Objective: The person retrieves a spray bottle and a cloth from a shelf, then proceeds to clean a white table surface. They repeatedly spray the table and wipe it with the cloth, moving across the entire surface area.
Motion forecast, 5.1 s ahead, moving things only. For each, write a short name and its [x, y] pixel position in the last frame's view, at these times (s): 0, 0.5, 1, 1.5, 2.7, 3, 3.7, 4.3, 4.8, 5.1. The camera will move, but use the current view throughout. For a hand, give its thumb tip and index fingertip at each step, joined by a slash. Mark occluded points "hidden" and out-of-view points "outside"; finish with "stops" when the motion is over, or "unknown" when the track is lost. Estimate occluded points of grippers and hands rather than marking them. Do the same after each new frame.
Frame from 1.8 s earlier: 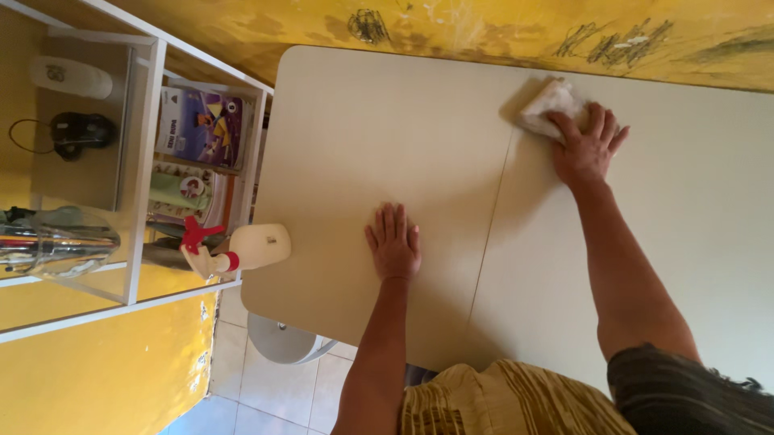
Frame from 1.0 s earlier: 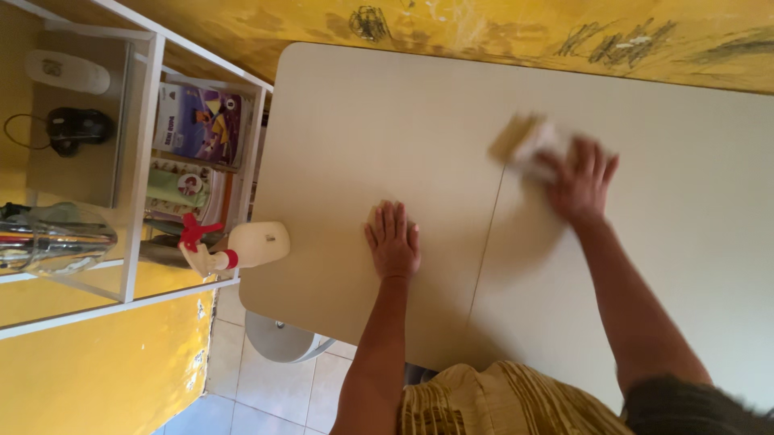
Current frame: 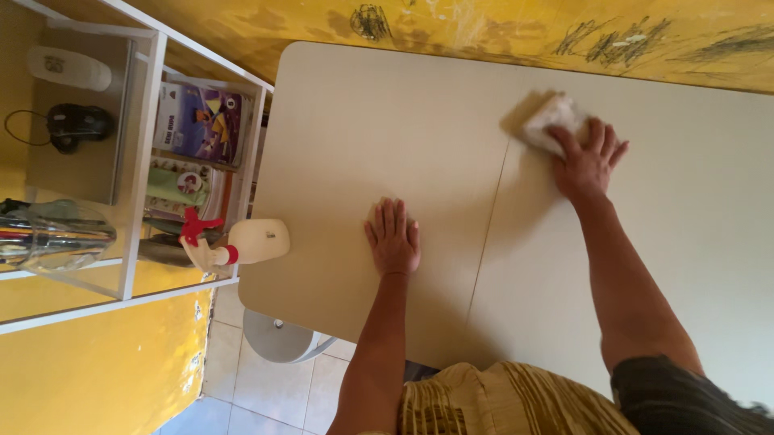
folded white cloth: [554, 123] [495, 326] [477, 223] [549, 253] [594, 184] [575, 355] [590, 199] [644, 150] [569, 309] [617, 201]
left hand: [415, 225]/[399, 201] [413, 228]/[398, 206] [401, 236]/[393, 219] [411, 271]/[404, 253] [496, 237]/[486, 212] [494, 236]/[484, 211] stops
right hand: [556, 163]/[550, 134] [514, 349]/[487, 330] [489, 252]/[476, 230] [544, 286]/[548, 260] [596, 221]/[599, 194] [578, 373]/[564, 353] [590, 241]/[597, 207] [639, 187]/[645, 158] [580, 338]/[563, 311] [614, 240]/[623, 208]

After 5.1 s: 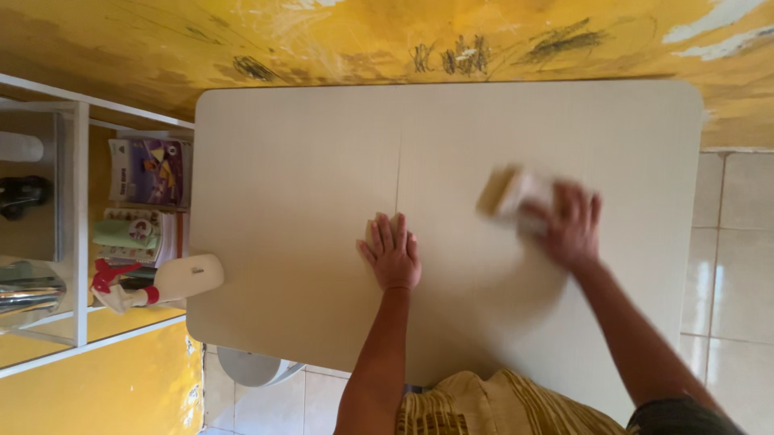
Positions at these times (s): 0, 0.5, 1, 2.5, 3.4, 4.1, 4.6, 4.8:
folded white cloth: [522, 198] [464, 236] [430, 260] [534, 301] [560, 160] [477, 237] [495, 263] [523, 328]
white spray bottle with red nozzle: [168, 279] [168, 279] [168, 279] [405, 328] [378, 256] [346, 230] [350, 222] [350, 222]
left hand: [413, 239]/[401, 216] [410, 237]/[399, 215] [310, 262]/[283, 259] [447, 289]/[439, 253] [386, 224]/[369, 205] [365, 239]/[320, 225] [444, 234]/[434, 217] [456, 230]/[445, 207]
right hand: [525, 236]/[527, 205] [470, 276]/[466, 244] [443, 294]/[430, 268] [535, 334]/[531, 308] [541, 184]/[550, 163] [497, 255]/[471, 242] [519, 288]/[496, 271] [545, 343]/[511, 332]

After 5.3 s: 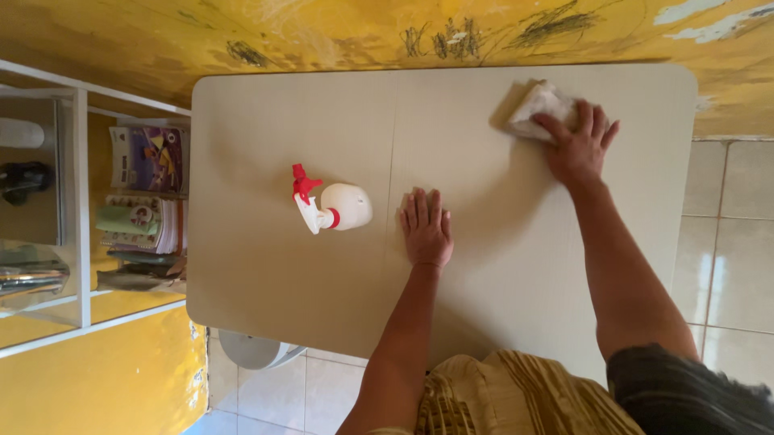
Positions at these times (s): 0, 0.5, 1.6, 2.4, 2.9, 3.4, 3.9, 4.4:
folded white cloth: [541, 112] [528, 277] [604, 144] [578, 240] [554, 92] [501, 299] [501, 103] [458, 313]
left hand: [447, 214]/[436, 191] [448, 215]/[436, 192] [447, 214]/[436, 191] [448, 215]/[438, 191] [451, 213]/[440, 190] [445, 213]/[435, 190] [443, 214]/[433, 193] [387, 244]/[381, 231]
right hand: [542, 146]/[539, 122] [559, 294]/[525, 280] [597, 182]/[609, 148] [582, 280]/[592, 247] [551, 123]/[549, 99] [517, 326]/[494, 307] [505, 133]/[501, 111] [475, 325]/[449, 316]

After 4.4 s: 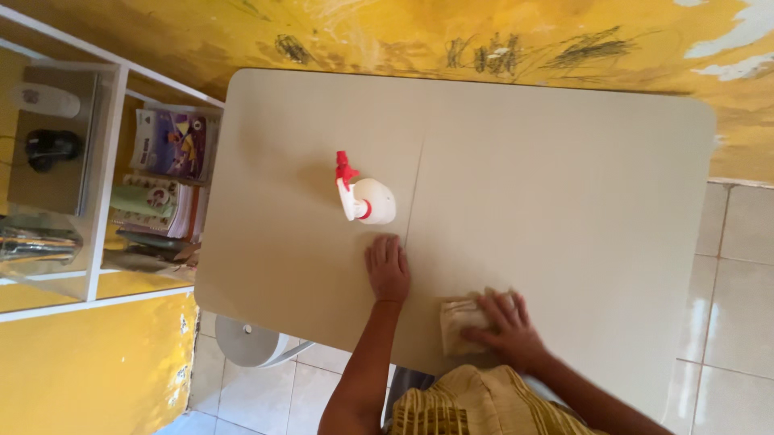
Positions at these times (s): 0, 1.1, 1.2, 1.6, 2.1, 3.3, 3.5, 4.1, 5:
folded white cloth: [467, 324] [469, 222] [481, 167] [452, 321] [484, 158] [469, 332] [485, 329] [483, 274] [504, 349]
right hand: [482, 337]/[458, 326] [481, 250]/[471, 226] [489, 199]/[481, 175] [471, 337]/[448, 324] [489, 189]/[480, 166] [478, 350]/[466, 325] [504, 348]/[481, 327] [492, 311]/[488, 281] [518, 373]/[503, 350]

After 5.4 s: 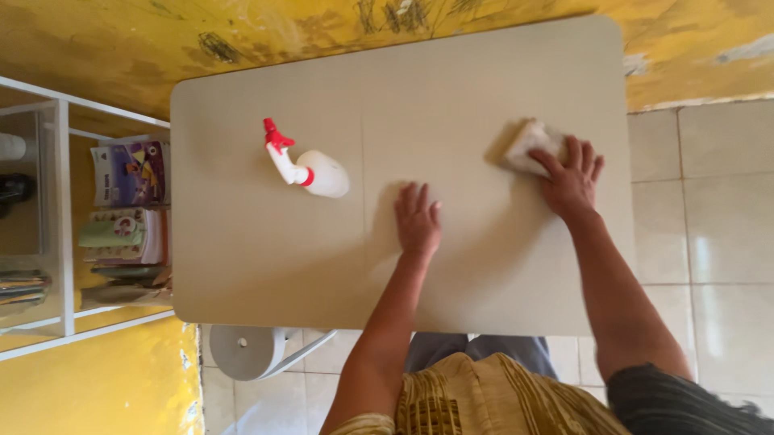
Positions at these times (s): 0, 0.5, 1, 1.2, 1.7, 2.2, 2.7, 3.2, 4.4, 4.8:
folded white cloth: [535, 147] [551, 283] [556, 103] [556, 242] [578, 75] [566, 210] [558, 73] [555, 263] [570, 184] [491, 305]
left hand: [436, 203]/[424, 186] [459, 178]/[438, 161] [460, 176]/[440, 160] [462, 171]/[442, 155] [463, 171]/[444, 154] [465, 171]/[447, 155] [462, 169]/[444, 152] [459, 171]/[440, 155] [404, 262]/[382, 235] [405, 259]/[382, 232]
right hand: [539, 183]/[532, 157] [570, 306]/[543, 285] [566, 134]/[563, 107] [578, 266]/[560, 246] [586, 104]/[582, 76] [589, 241]/[575, 211] [569, 102]/[564, 75] [565, 290]/[556, 262] [573, 218]/[571, 189] [504, 333]/[484, 315]

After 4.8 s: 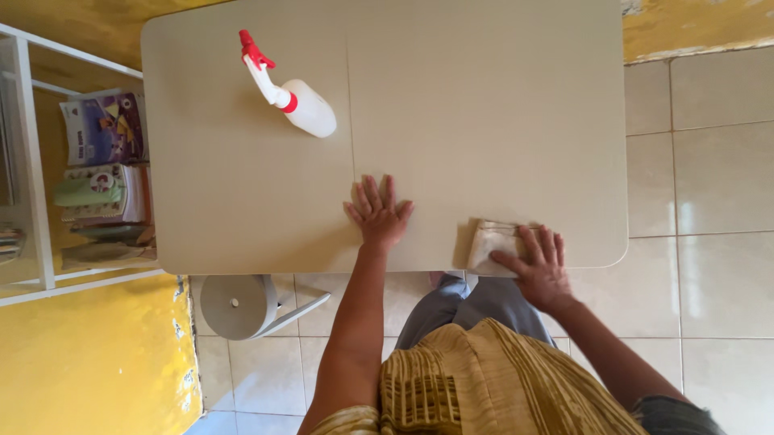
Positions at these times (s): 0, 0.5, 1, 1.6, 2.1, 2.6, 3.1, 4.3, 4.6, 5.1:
folded white cloth: [497, 245] [480, 138] [471, 148] [452, 223] [426, 161] [427, 94] [411, 238] [379, 30] [378, 66] [403, 87]
left hand: [411, 203]/[386, 177] [410, 204]/[385, 177] [410, 204]/[387, 177] [406, 203]/[386, 177] [364, 182]/[350, 164] [351, 174]/[339, 155] stops
right hand: [510, 272]/[491, 254] [492, 167]/[481, 144] [487, 176]/[473, 156] [473, 244]/[449, 226] [450, 185]/[431, 163] [445, 122]/[432, 99] [427, 260]/[405, 236] [405, 55]/[387, 33] [409, 91]/[386, 75] [427, 113]/[405, 92]

